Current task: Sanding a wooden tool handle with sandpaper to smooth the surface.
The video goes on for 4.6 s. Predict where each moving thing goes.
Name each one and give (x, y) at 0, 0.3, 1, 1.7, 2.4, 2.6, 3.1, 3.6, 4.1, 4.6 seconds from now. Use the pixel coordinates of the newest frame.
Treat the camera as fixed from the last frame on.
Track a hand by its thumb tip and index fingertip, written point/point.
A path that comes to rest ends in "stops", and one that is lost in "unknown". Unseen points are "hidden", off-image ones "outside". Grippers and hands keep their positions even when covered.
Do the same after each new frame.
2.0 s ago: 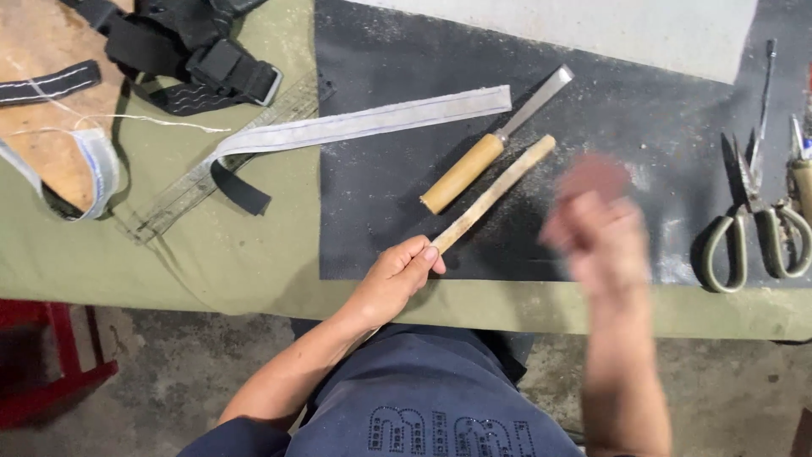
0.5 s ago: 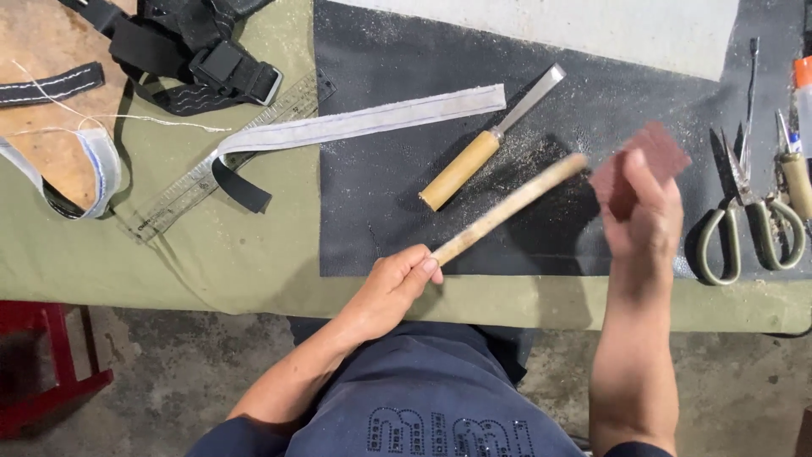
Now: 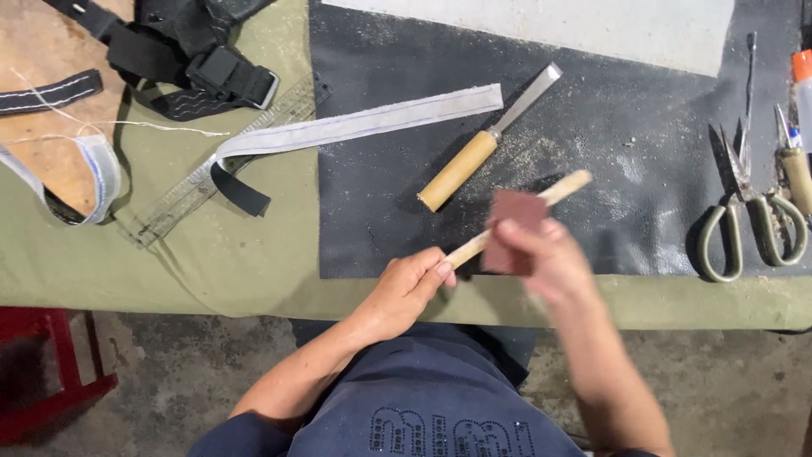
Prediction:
long thin tan strip: (482, 241) (481, 219) (493, 211) (494, 204) (495, 192) (505, 192) (523, 197) (497, 225) (502, 195) (503, 219)
reddish-brown sandpaper piece: (514, 232) (628, 189) (567, 216) (517, 251) (550, 237) (512, 263) (494, 258) (536, 211) (559, 215) (574, 188)
left hand: (446, 265)/(449, 286) (431, 263)/(435, 289) (441, 255)/(449, 276) (446, 248)/(453, 270) (447, 249)/(456, 252) (463, 249)/(474, 245) (462, 257)/(467, 242) (444, 261)/(453, 275) (439, 246)/(449, 264) (421, 269)/(428, 285)
right hand: (500, 226)/(505, 219) (618, 183)/(604, 200) (554, 215)/(566, 232) (506, 246)/(513, 233) (545, 234)/(540, 218) (501, 259)/(498, 238) (477, 252)/(477, 233) (517, 200)/(526, 197) (553, 217)/(537, 203) (563, 177)/(565, 157)

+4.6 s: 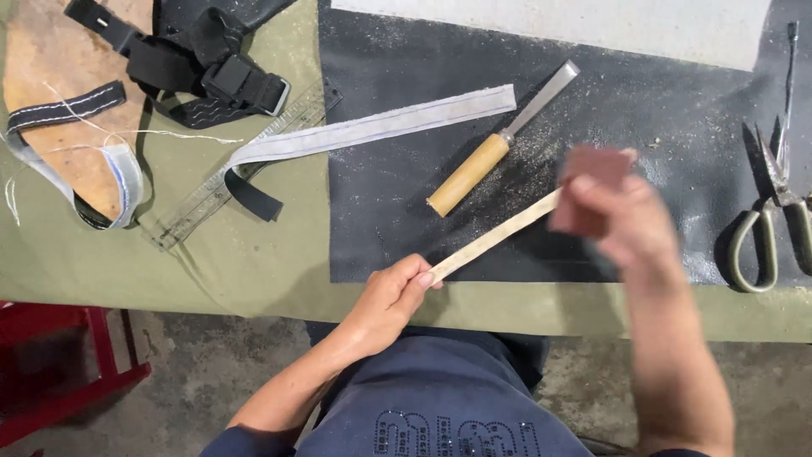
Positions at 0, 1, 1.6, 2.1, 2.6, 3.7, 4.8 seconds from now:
long thin tan strip: (514, 225) (498, 212) (502, 222) (514, 201) (507, 230) (501, 236) (515, 231)
reddish-brown sandpaper piece: (591, 192) (680, 164) (645, 166) (501, 254) (640, 169) (621, 174) (509, 281)
left hand: (429, 275)/(437, 291) (419, 270)/(429, 282) (413, 272)/(418, 291) (443, 256)/(449, 274) (422, 280)/(428, 294) (436, 284)/(436, 312) (451, 280)/(451, 306)
right hand: (579, 181)/(583, 159) (671, 159)/(674, 160) (630, 151)/(614, 160) (482, 251)/(490, 232) (622, 152)/(626, 149) (608, 163)/(615, 152) (493, 268)/(494, 261)

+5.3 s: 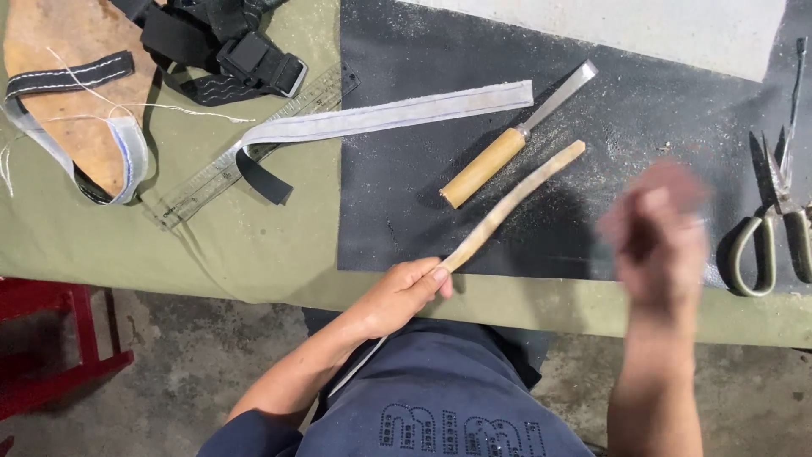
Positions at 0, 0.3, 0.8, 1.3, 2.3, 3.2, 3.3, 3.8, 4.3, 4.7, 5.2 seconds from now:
long thin tan strip: (495, 218) (537, 217) (524, 211) (505, 206) (519, 228) (503, 220) (524, 219) (508, 224) (498, 237) (489, 246) (506, 267)
reddish-brown sandpaper piece: (652, 209) (505, 258) (517, 262) (596, 218) (568, 210) (490, 284) (497, 268) (491, 272) (492, 291) (649, 228) (554, 245)
left hand: (442, 269)/(444, 298) (467, 270)/(468, 295) (467, 265)/(467, 289) (458, 260)/(454, 288) (456, 269)/(455, 295) (454, 271)/(457, 299) (453, 280)/(453, 309) (454, 274)/(456, 298) (451, 280)/(456, 303) (432, 299)/(439, 322) (473, 289)/(474, 317)
right hand: (653, 178)/(652, 196) (480, 251)/(487, 240) (510, 258)/(503, 246) (597, 228)/(585, 221) (552, 200)/(563, 200) (470, 280)/(473, 260) (478, 261)/(484, 252) (473, 266)/(476, 252) (469, 288)/(476, 264) (655, 212)/(645, 203) (545, 233)/(551, 225)

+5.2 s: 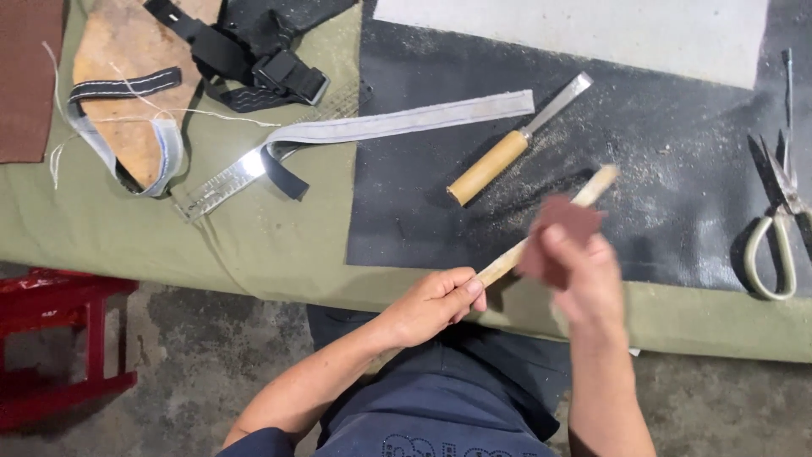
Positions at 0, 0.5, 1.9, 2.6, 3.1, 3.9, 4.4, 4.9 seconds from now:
long thin tan strip: (511, 258) (537, 217) (494, 204) (481, 200) (497, 186) (514, 196) (498, 219) (527, 209)
reddish-brown sandpaper piece: (560, 241) (515, 261) (648, 196) (676, 169) (509, 243) (519, 249) (532, 217) (585, 194)
left hand: (478, 280)/(480, 309) (472, 275)/(475, 302) (445, 251)/(448, 279) (434, 252)/(434, 276) (454, 237)/(457, 268) (465, 247)/(472, 270) (449, 251)/(455, 274) (443, 254)/(452, 276)
right hand: (549, 228)/(556, 223) (498, 258)/(501, 238) (653, 179)/(644, 175) (677, 148)/(678, 154) (501, 238)/(497, 222) (508, 239)/(506, 228) (522, 210)/(520, 207) (586, 176)/(585, 184)

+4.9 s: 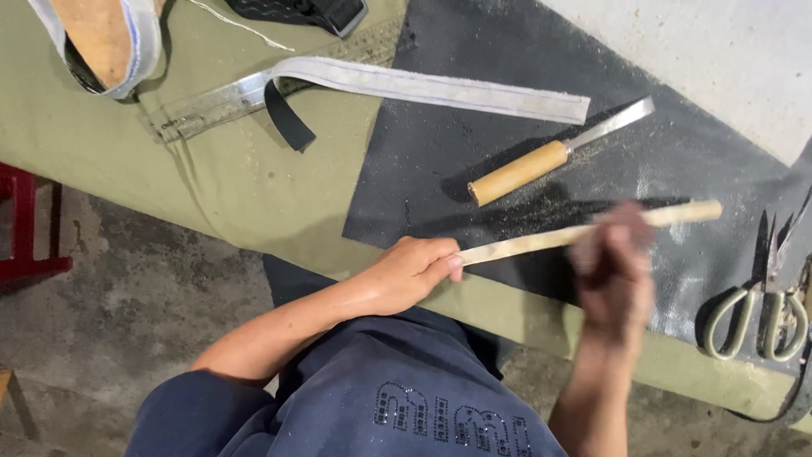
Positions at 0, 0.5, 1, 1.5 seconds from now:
long thin tan strip: (552, 239) (548, 237) (531, 222) (549, 221)
reddish-brown sandpaper piece: (612, 240) (626, 244) (572, 259) (530, 270)
right hand: (620, 224)/(615, 230) (632, 224)/(627, 224) (595, 241)/(572, 260) (528, 274)/(522, 243)

